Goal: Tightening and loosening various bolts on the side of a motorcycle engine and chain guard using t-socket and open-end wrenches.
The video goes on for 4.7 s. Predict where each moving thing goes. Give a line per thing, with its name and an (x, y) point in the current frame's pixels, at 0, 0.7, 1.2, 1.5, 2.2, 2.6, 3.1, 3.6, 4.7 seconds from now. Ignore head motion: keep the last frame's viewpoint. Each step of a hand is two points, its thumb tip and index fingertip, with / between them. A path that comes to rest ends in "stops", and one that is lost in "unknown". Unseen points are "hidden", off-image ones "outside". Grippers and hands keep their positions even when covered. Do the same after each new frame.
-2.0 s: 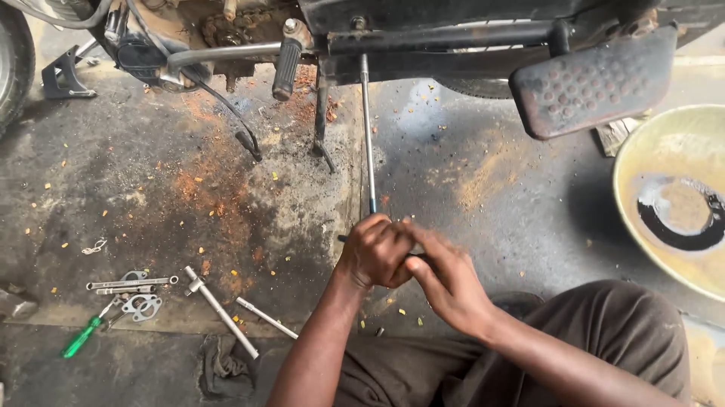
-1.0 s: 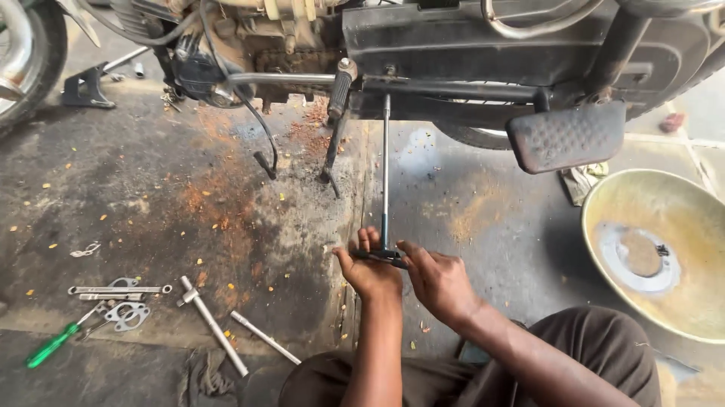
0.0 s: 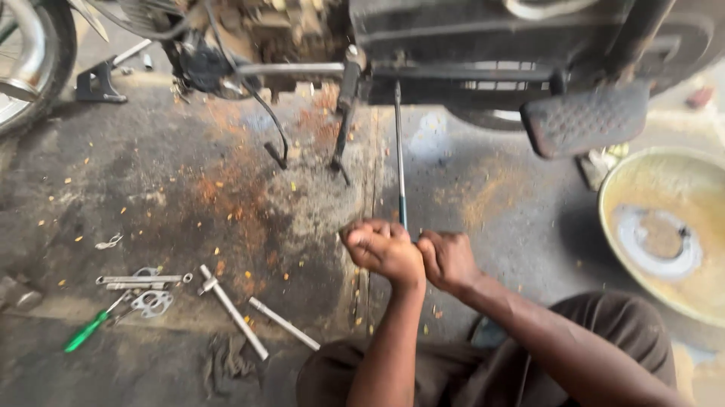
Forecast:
T-socket wrench with blue handle: (401, 181) (390, 175) (361, 156) (358, 162) (378, 178) (380, 172) (378, 165) (391, 167) (325, 209)
left hand: (349, 240)/(371, 235) (461, 256)/(427, 245) (387, 235)/(373, 223) (320, 211)/(317, 202) (330, 272)/(350, 267) (350, 233)/(367, 213) (329, 223)/(345, 222) (312, 224)/(335, 218) (213, 253)/(255, 253)
right hand: (418, 248)/(424, 250) (349, 221)/(333, 249) (395, 205)/(391, 166) (261, 227)/(281, 219) (343, 264)/(372, 268) (357, 261)/(397, 259) (401, 258)/(436, 254) (409, 223)/(423, 219) (421, 332)/(412, 296)

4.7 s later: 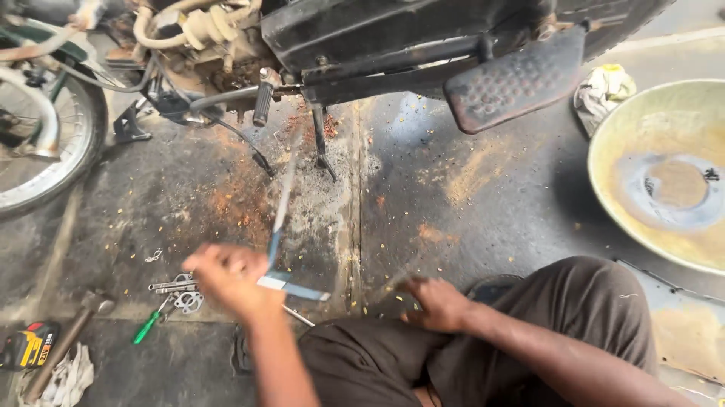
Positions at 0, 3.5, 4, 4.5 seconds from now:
T-socket wrench with blue handle: (281, 215) hidden (296, 324) (296, 324)
left hand: (178, 266)/(221, 261) outside/(664, 388) (373, 280)/(369, 262) (390, 323)/(382, 297)
right hand: (403, 316)/(396, 283) outside unknown

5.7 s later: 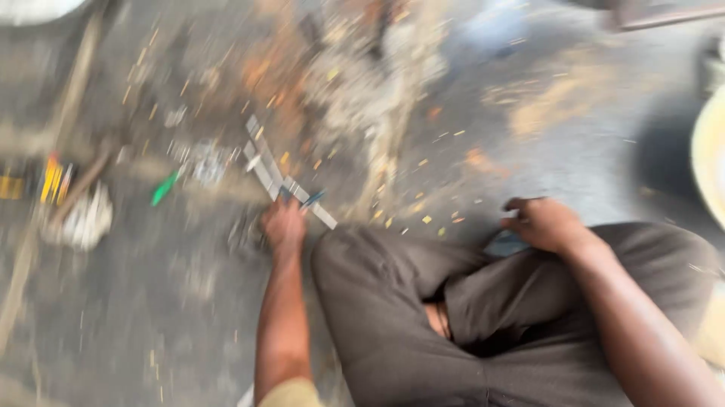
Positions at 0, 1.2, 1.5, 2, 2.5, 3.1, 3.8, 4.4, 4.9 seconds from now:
T-socket wrench with blue handle: (278, 173) (416, 79) (417, 78) (424, 78) (425, 75) (401, 71) (392, 67) (405, 72) (417, 59)
left hand: (306, 212)/(294, 202) (380, 122)/(395, 142) (380, 122)/(393, 141) (383, 122)/(396, 147) (393, 121)/(406, 140) (378, 113)/(382, 130) (403, 117)/(395, 123) (393, 117)/(387, 123) (386, 116)/(379, 118)
right hand: (504, 223)/(508, 207) (499, 236)/(504, 223) (497, 235)/(502, 222) (496, 234)/(501, 222) (498, 235)/(503, 221) (498, 212)/(500, 180) (381, 126)/(389, 130) (416, 144)/(417, 147) (382, 147)/(397, 157)

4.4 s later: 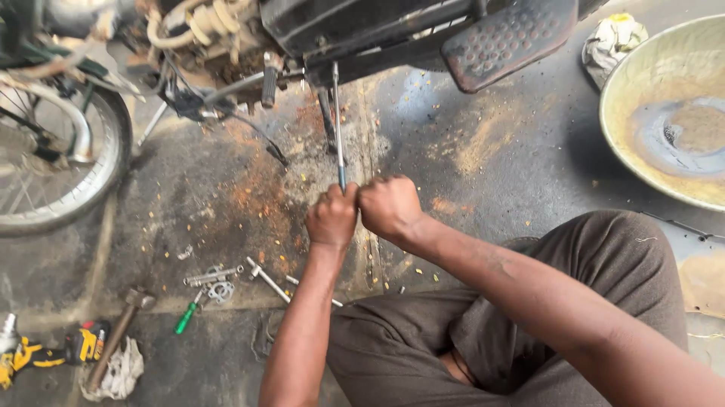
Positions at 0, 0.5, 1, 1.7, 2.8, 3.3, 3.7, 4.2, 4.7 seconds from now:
T-socket wrench with blue handle: (340, 153) (348, 140) (334, 154) (345, 147) (318, 149) (314, 161) (342, 157) (335, 157) (314, 157)
left hand: (347, 186)/(344, 192) (340, 187)/(335, 190) (303, 214)/(306, 193) (357, 185)/(364, 204) (351, 216)/(346, 196) (294, 252)/(266, 212) (346, 226)/(356, 222) (326, 223)/(332, 202) (261, 225)/(290, 211)
right hand: (371, 203)/(373, 205) (346, 212)/(362, 217) (346, 220)/(356, 223) (338, 203)/(344, 195) (291, 217)/(288, 210) (306, 233)/(330, 237) (315, 210)/(343, 222) (322, 208)/(346, 220) (379, 169)/(378, 201)

